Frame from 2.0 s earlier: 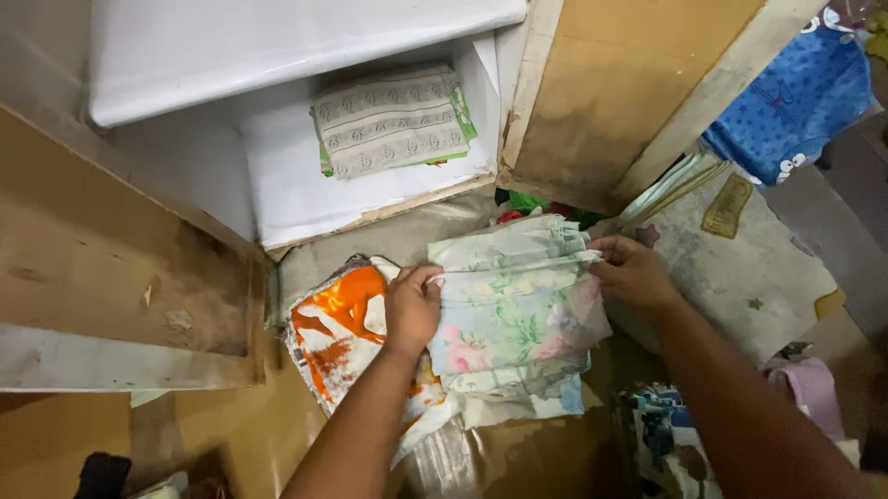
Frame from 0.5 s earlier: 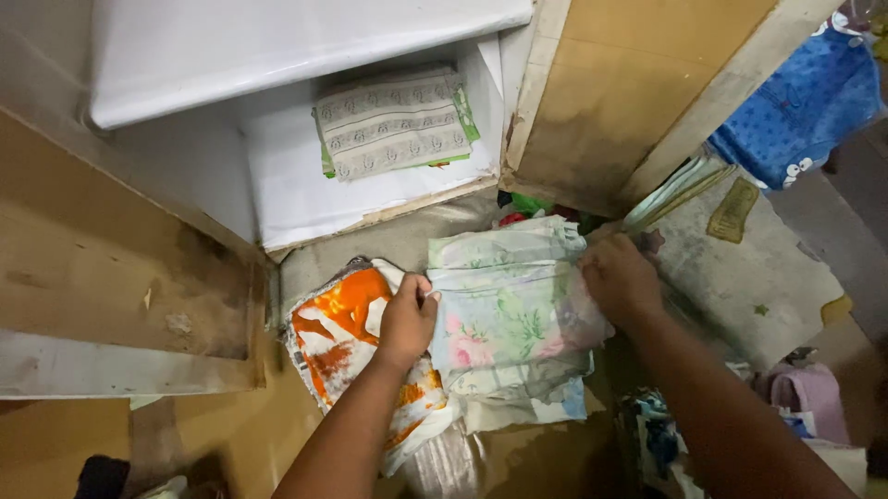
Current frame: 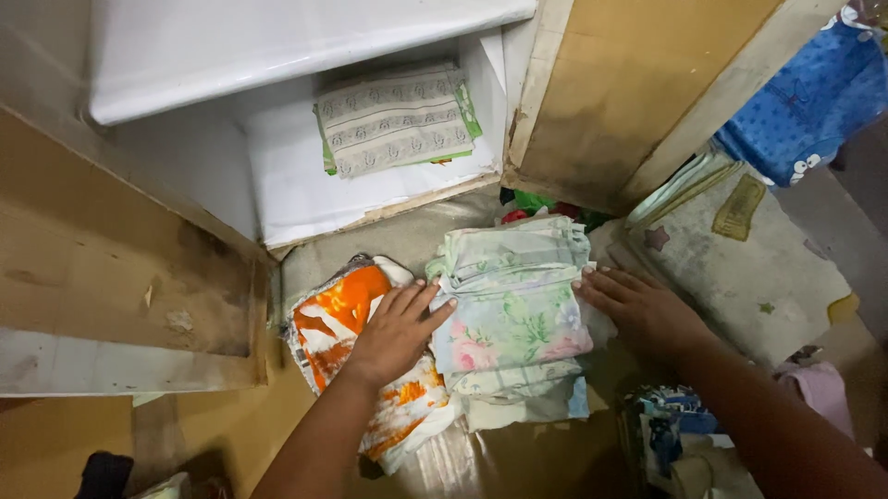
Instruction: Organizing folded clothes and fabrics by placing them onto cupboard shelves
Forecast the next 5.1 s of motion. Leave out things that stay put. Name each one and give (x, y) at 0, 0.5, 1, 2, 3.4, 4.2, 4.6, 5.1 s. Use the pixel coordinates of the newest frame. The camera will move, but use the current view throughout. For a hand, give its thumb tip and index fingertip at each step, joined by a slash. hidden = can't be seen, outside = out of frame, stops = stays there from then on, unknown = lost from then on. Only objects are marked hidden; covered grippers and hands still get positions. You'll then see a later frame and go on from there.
pale blue floral cloth: (513, 308) (520, 256) (501, 289) (498, 296) (514, 303) (513, 304) (508, 290) (491, 293)
left hand: (426, 336)/(453, 302) (427, 275)/(433, 250) (429, 274)/(424, 275) (443, 370)/(455, 342) (504, 347)/(488, 296) (466, 298)/(454, 271) (437, 268)/(447, 259) (419, 273)/(428, 259)
right hand: (621, 325)/(574, 281) (604, 254)/(600, 233) (557, 265)/(577, 235) (582, 345)/(535, 298) (515, 301)/(524, 258) (554, 266)/(568, 246) (578, 236)/(582, 230) (553, 265)/(554, 246)

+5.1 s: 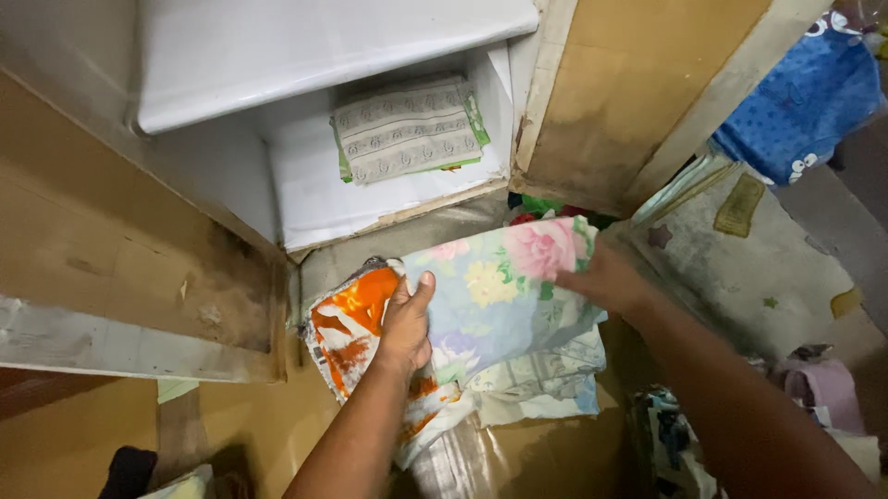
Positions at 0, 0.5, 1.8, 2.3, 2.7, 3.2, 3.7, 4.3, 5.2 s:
pale blue floral cloth: (499, 294) (482, 272) (412, 193) (395, 149) (404, 132) (397, 133) (392, 140) (400, 138) (400, 138)
left hand: (430, 275)/(438, 263) (390, 263)/(409, 256) (352, 217)/(348, 197) (334, 162)/(335, 148) (361, 131)/(340, 113) (376, 135)/(350, 122) (368, 151)/(340, 135) (355, 189)/(328, 158) (335, 307)/(303, 271)
right hand: (559, 266)/(560, 249) (544, 244)/(537, 229) (468, 187)/(478, 148) (438, 130)/(446, 92) (440, 100)/(448, 92) (413, 116)/(427, 88) (412, 141)/(420, 106) (399, 171)/(408, 128) (407, 285)/(419, 246)

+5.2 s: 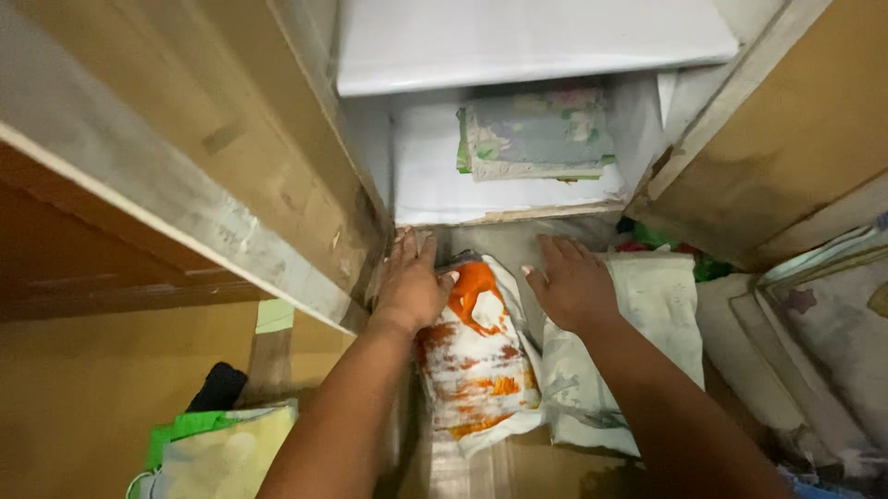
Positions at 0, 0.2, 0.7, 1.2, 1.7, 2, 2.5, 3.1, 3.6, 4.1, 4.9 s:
orange and white patterned cloth: (475, 344) (475, 344) (478, 341) (469, 345) (470, 346) (474, 342) (485, 331) (518, 296) (609, 305) (592, 313) (597, 311)
left hand: (452, 276)/(427, 234) (443, 290)/(421, 247) (441, 318)/(423, 284) (439, 350)/(414, 320) (435, 339)/(414, 313) (442, 315)/(456, 280) (465, 319)/(471, 310) (447, 310)/(446, 294) (555, 263)/(551, 254) (598, 320)/(594, 268) (564, 295)/(536, 277)
right hand: (527, 273)/(545, 237) (513, 279)/(530, 242) (490, 309)/(501, 280) (488, 336)/(511, 315) (485, 349)/(503, 328) (488, 335)/(492, 299) (504, 331)/(496, 305) (556, 272)/(555, 258) (710, 273)/(703, 266) (671, 299)/(701, 253) (669, 320)/(704, 291)

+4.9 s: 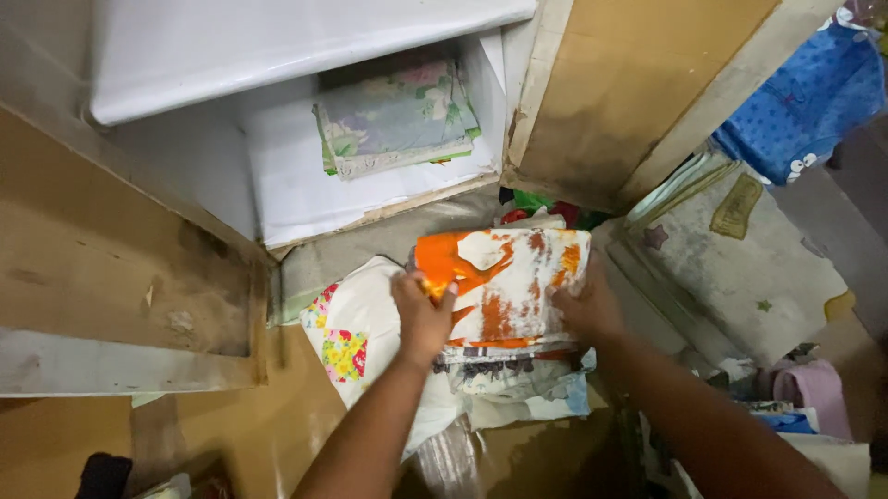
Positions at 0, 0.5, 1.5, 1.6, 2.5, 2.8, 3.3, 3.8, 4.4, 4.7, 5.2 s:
orange and white patterned cloth: (502, 288) (501, 276) (501, 286) (500, 285) (501, 308) (502, 304) (500, 305) (511, 308) (525, 236) (502, 300) (503, 308)
left hand: (451, 286)/(421, 275) (434, 279)/(440, 249) (439, 336)/(456, 306) (432, 329)/(446, 306) (479, 376)/(470, 340) (493, 334)/(480, 324) (469, 297)/(435, 266) (444, 291)/(434, 242) (430, 264)/(430, 232) (432, 362)/(444, 346) (478, 309)/(467, 270)
right hand: (551, 286)/(577, 250) (566, 265)/(558, 256) (582, 326)/(550, 296) (582, 317)/(555, 294) (513, 332)/(513, 287) (495, 323)/(499, 266) (523, 287)/(529, 247) (546, 282)/(551, 235) (604, 240)/(601, 196) (583, 342)/(557, 322) (547, 282)/(554, 246)

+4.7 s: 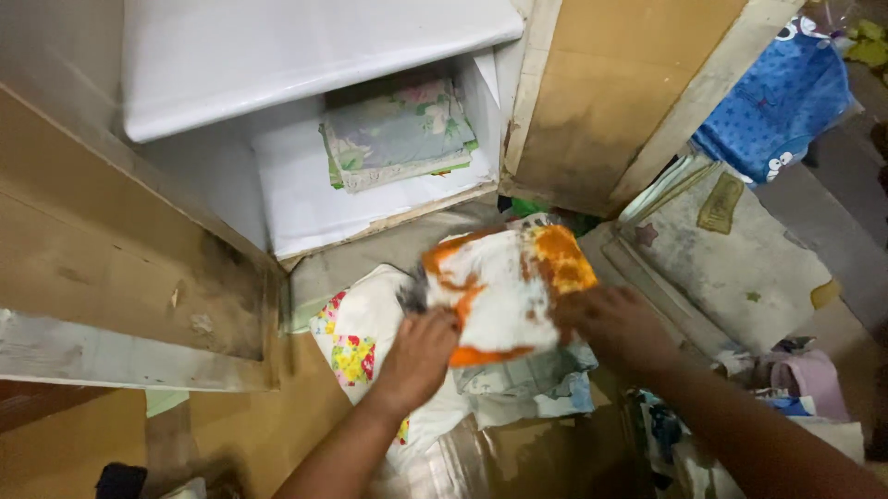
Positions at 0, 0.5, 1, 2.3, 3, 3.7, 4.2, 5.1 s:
left hand: (442, 352)/(453, 336) (484, 301)/(472, 265) (438, 260)/(430, 261) (437, 254)/(434, 255) (489, 289)/(461, 251) (475, 382)/(474, 324) (453, 371)/(468, 327) (464, 310)/(463, 298)
right hand: (585, 329)/(559, 311) (548, 275)/(554, 241) (562, 236)/(568, 229) (552, 213)/(561, 218) (511, 274)/(516, 235) (562, 324)/(549, 283) (600, 340)/(567, 300) (567, 276)/(568, 269)

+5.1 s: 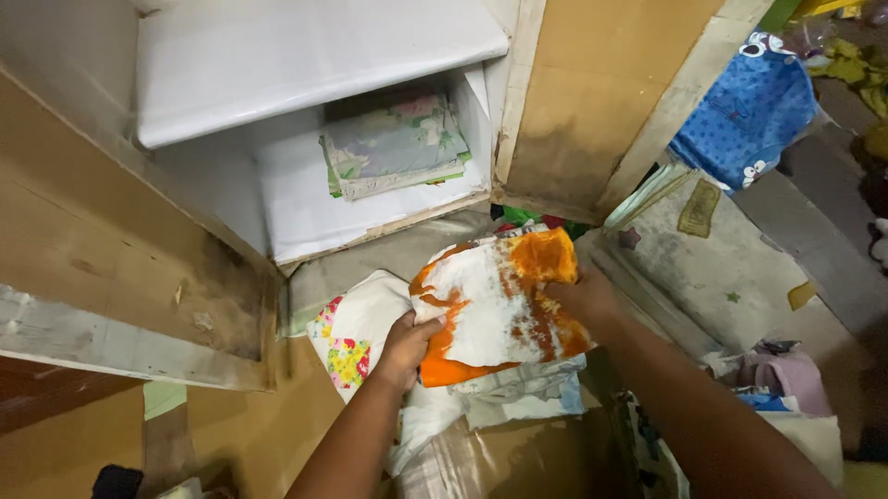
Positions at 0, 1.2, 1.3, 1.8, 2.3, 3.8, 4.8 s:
orange and white patterned cloth: (499, 305) (436, 249) (422, 240) (385, 211) (359, 159) (374, 148) (355, 144)
left hand: (443, 319)/(444, 308) (360, 253)/(364, 239) (350, 240)/(352, 227) (315, 205)/(319, 191) (295, 153)/(296, 143) (361, 129)/(353, 127) (349, 206)/(325, 170)
right hand: (542, 286)/(543, 280) (496, 227)/(482, 209) (481, 220)/(471, 197) (449, 193)/(465, 167) (419, 133)/(417, 113) (392, 135)/(396, 144) (381, 196)/(394, 157)

